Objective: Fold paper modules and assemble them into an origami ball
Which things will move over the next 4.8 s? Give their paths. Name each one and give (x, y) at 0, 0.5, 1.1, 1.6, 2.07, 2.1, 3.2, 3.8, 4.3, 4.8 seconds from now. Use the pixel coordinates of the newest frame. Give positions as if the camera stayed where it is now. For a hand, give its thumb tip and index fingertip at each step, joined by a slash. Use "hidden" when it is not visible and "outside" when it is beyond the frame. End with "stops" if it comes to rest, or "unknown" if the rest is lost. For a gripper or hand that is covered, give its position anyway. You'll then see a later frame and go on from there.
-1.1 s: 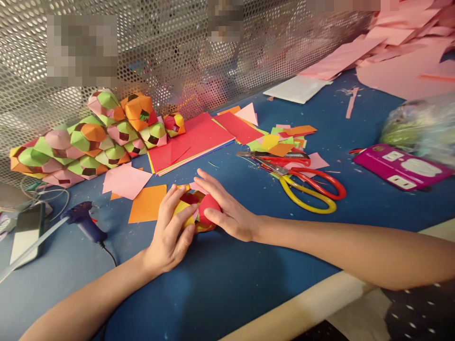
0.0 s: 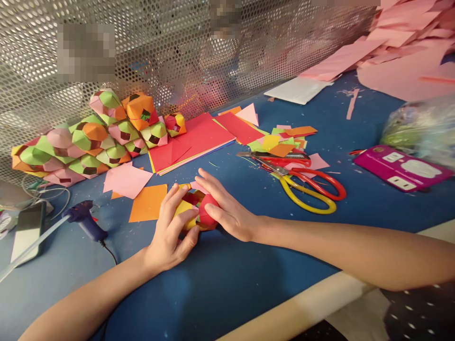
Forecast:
left hand: (195, 225)/(200, 215) (195, 226)/(199, 214) (194, 225)/(198, 215) (194, 225)/(199, 213) (197, 226)/(200, 205) (197, 226)/(200, 205) (174, 206)/(183, 189) (190, 251)/(189, 196) (190, 243)/(187, 199) (176, 204)/(183, 191)
right hand: (204, 207)/(193, 177) (205, 208)/(193, 177) (212, 202)/(193, 179) (210, 202)/(194, 179) (202, 205)/(191, 178) (202, 206)/(191, 178) (200, 207)/(187, 184) (220, 235)/(193, 187) (213, 233)/(191, 186) (211, 232)/(198, 171)

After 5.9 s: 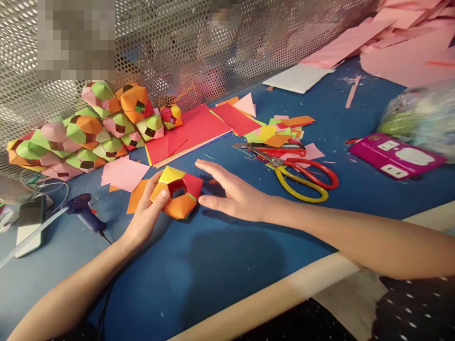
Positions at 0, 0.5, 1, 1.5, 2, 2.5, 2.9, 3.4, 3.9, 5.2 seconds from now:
large multicolored origami ball: (178, 192) (178, 195) (180, 196) (187, 199) (193, 191) (194, 195) (195, 194) (193, 195) (195, 188) (190, 191)
right hand: (199, 202)/(192, 166) (184, 220)/(176, 177) (188, 202)/(177, 173) (192, 192)/(183, 176) (200, 169)/(190, 166) (194, 225)/(186, 168) (193, 218)/(186, 173) (199, 231)/(180, 185) (197, 199)/(187, 167) (205, 222)/(189, 166)

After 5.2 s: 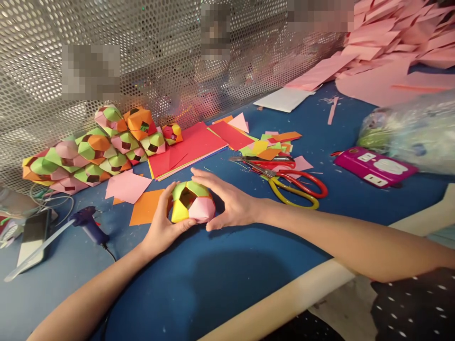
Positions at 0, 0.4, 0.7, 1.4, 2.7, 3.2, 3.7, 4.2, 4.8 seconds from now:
left hand: (195, 222)/(177, 184) (193, 217)/(179, 186) (194, 224)/(177, 182) (188, 210)/(183, 186) (184, 210)/(172, 181) (181, 206)/(174, 183) (184, 208)/(176, 184) (189, 214)/(173, 181) (183, 207)/(170, 183)
right hand: (206, 231)/(190, 178) (200, 226)/(188, 180) (195, 207)/(192, 174) (196, 202)/(190, 179) (196, 217)/(189, 179) (199, 191)/(193, 171) (198, 195)/(194, 174) (202, 181)/(196, 171) (192, 226)/(186, 177)

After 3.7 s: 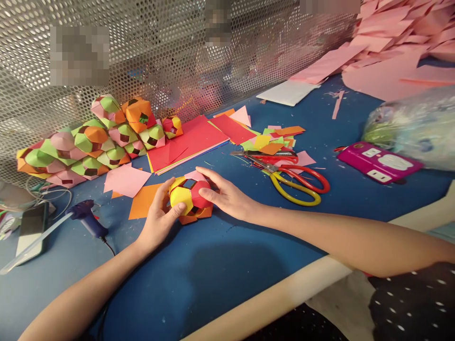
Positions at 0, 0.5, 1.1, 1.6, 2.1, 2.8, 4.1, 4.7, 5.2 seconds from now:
left hand: (184, 202)/(175, 178) (188, 208)/(172, 175) (183, 201)/(170, 176) (168, 190)/(168, 173) (177, 190)/(173, 177) (182, 197)/(169, 173) (187, 207)/(169, 177) (183, 208)/(165, 176) (183, 208)/(170, 181)
right hand: (199, 189)/(194, 168) (203, 174)/(196, 165) (192, 220)/(186, 171) (193, 204)/(187, 166) (191, 203)/(188, 170) (194, 206)/(194, 163) (196, 225)/(186, 172) (195, 215)/(191, 168) (196, 222)/(191, 173)

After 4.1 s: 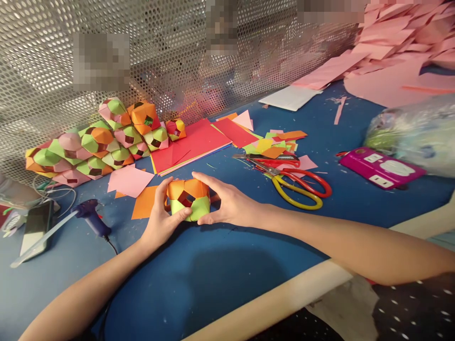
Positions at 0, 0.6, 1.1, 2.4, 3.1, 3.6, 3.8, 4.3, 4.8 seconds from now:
large multicolored origami ball: (188, 199) (189, 195) (190, 203) (188, 206) (132, 127) (70, 122) (77, 127) stops
left hand: (190, 208)/(173, 178) (186, 208)/(169, 177) (186, 209)/(173, 182) (179, 210)/(173, 185) (166, 199)/(170, 185) (187, 220)/(194, 203) (189, 221)/(196, 205) stops
right hand: (199, 225)/(189, 174) (198, 215)/(194, 170) (198, 222)/(195, 174) (196, 218)/(198, 180) (130, 118)/(142, 98) (55, 120)/(67, 92) (69, 127)/(73, 102) (77, 129)/(72, 102) (76, 124)/(67, 98)

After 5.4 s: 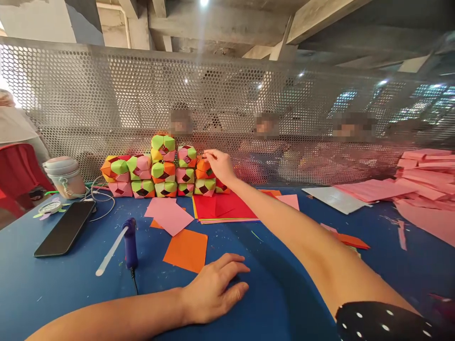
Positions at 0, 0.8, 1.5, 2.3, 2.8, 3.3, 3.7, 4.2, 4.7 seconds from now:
small red and yellow origami ball: (223, 187) (223, 187) (224, 180) (229, 181) (232, 182) (236, 181) stops
left hand: (246, 289)/(252, 275) (252, 296)/(255, 289) (249, 307)/(257, 292) (250, 306)/(258, 292) (251, 308)/(257, 294) (252, 310)/(259, 295) (251, 313)/(258, 300) stops
right hand: (206, 153)/(201, 154) (250, 184)/(252, 181) (223, 178)/(224, 173) unknown

